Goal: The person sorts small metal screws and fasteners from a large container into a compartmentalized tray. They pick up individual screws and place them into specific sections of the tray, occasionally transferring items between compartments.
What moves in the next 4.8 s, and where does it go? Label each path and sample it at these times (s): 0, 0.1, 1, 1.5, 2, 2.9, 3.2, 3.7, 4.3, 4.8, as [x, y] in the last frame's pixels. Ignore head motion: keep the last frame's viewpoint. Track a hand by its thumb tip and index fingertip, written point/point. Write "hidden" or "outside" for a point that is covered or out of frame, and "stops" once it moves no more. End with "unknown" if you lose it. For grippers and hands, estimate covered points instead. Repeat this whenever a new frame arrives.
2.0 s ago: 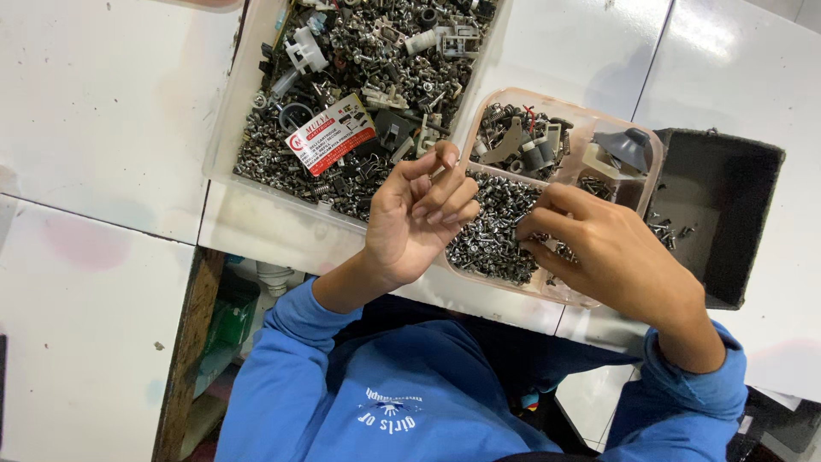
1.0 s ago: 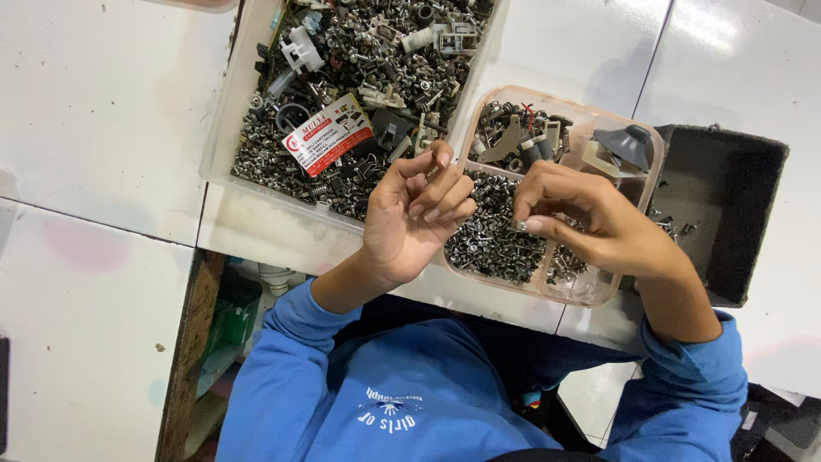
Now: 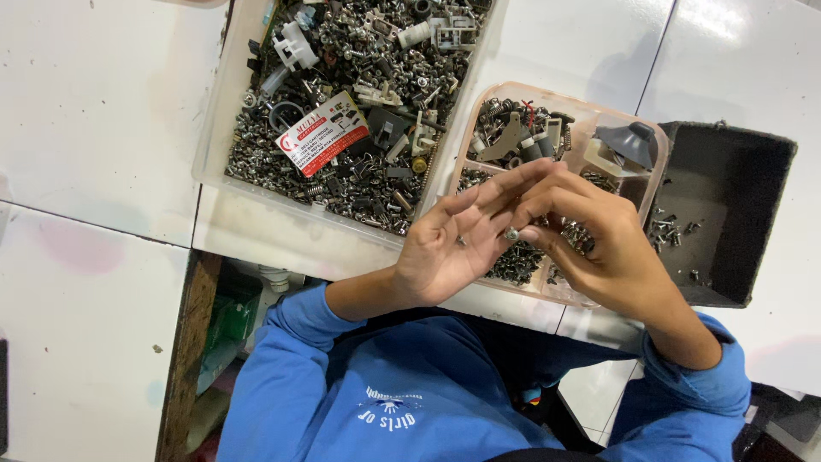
small bunch of silver screws: [460, 240] [459, 239] hidden hidden hidden hidden [465, 237] [421, 207] [405, 212] [405, 214]
silver round-head screw: [512, 235] [508, 232] [559, 242] [550, 239] [546, 238] [550, 245] [519, 234] [529, 225] hidden hidden
left hand: [481, 191]/[541, 163] [480, 189]/[542, 162] [486, 208]/[502, 124] [480, 250]/[514, 129] [490, 242]/[524, 146] [471, 251]/[514, 141] [484, 206]/[528, 148] [436, 173]/[431, 80] [428, 176]/[464, 105] [418, 173]/[457, 128]
right hand: [525, 225]/[520, 229] [521, 224]/[515, 223] [564, 235]/[561, 243] [556, 232]/[552, 239] [552, 230]/[546, 237] [555, 240]/[554, 244] [525, 231]/[521, 237] [533, 225]/[532, 224] [568, 248]/[560, 243] [468, 240]/[459, 211]

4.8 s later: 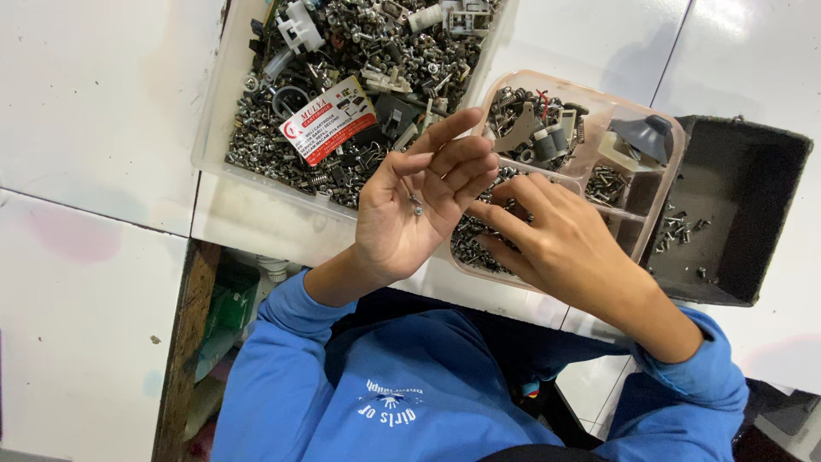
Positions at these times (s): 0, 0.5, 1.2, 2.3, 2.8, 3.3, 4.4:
left hand: [430, 163]/[472, 116] [431, 160]/[463, 133] [436, 157]/[452, 152] [439, 160]/[450, 157] [438, 158]/[450, 158] stops
right hand: [479, 233]/[471, 203] [509, 238]/[509, 222] [506, 243]/[510, 232] [546, 205]/[528, 188] [462, 241]/[467, 216] [487, 244]/[491, 235] [476, 206]/[485, 194]

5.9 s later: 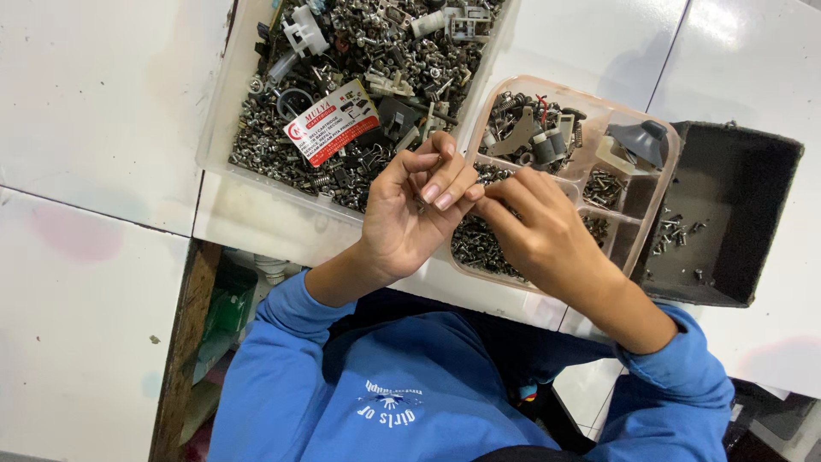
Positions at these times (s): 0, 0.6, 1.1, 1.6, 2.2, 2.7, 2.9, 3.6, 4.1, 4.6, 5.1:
small metal screw: hidden [510, 216] [501, 197] hidden hidden hidden hidden hidden hidden hidden hidden
left hand: [434, 157]/[445, 153] [433, 158]/[443, 152] [433, 157]/[443, 151] [434, 158]/[445, 152] [435, 159]/[446, 152] [437, 160]/[444, 154] [437, 160]/[445, 153] [431, 166]/[495, 135] [417, 128]/[490, 112] [409, 134]/[460, 115] [412, 134]/[460, 124]
right hand: [484, 203]/[480, 210] [511, 212]/[506, 214] [508, 200]/[508, 194] [484, 223]/[487, 210] [482, 221]/[483, 213] [478, 218]/[478, 213] [483, 213]/[477, 220] [517, 218]/[516, 211] [524, 214]/[534, 205] [493, 222]/[473, 212] [487, 244]/[480, 219]

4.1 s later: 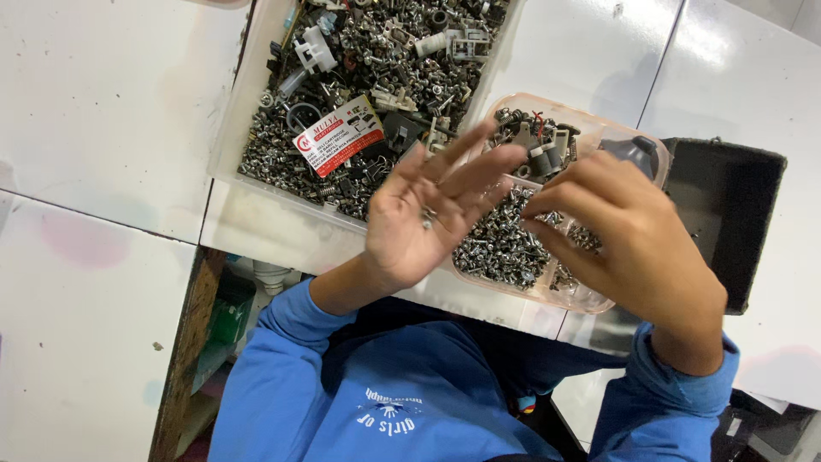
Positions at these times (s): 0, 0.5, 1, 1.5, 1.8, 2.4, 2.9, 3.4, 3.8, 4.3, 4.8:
small bunch of silver screws: [427, 219] [414, 208] [416, 208] [415, 207] [415, 206] hidden hidden hidden hidden hidden hidden
left hand: [422, 142]/[490, 128] [412, 148]/[461, 130] [416, 148]/[461, 139] [417, 149]/[460, 147] [418, 147]/[456, 151] [419, 147]/[454, 155] [420, 148]/[452, 159] [422, 147]/[445, 167] stops
right hand: [522, 223]/[532, 215] [492, 232]/[474, 221] [487, 253]/[480, 229] [511, 254]/[538, 259] [529, 253]/[537, 240] [518, 266]/[519, 255] [525, 246]/[531, 237] [539, 234]/[547, 230] [507, 249]/[489, 240] [509, 224]/[507, 226] [557, 216]/[552, 213]

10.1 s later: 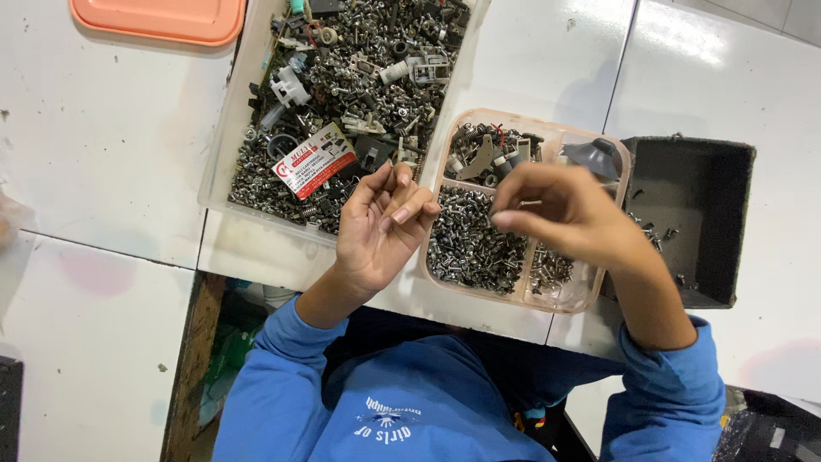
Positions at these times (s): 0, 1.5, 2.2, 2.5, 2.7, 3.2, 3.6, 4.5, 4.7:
right hand: [498, 223]/[493, 213] [522, 233]/[519, 220] [475, 243]/[472, 237] [475, 250]/[479, 241] [481, 256]/[490, 245] [476, 273]/[469, 254] [488, 230]/[484, 221] [486, 249]/[488, 240] [488, 254]/[492, 237]

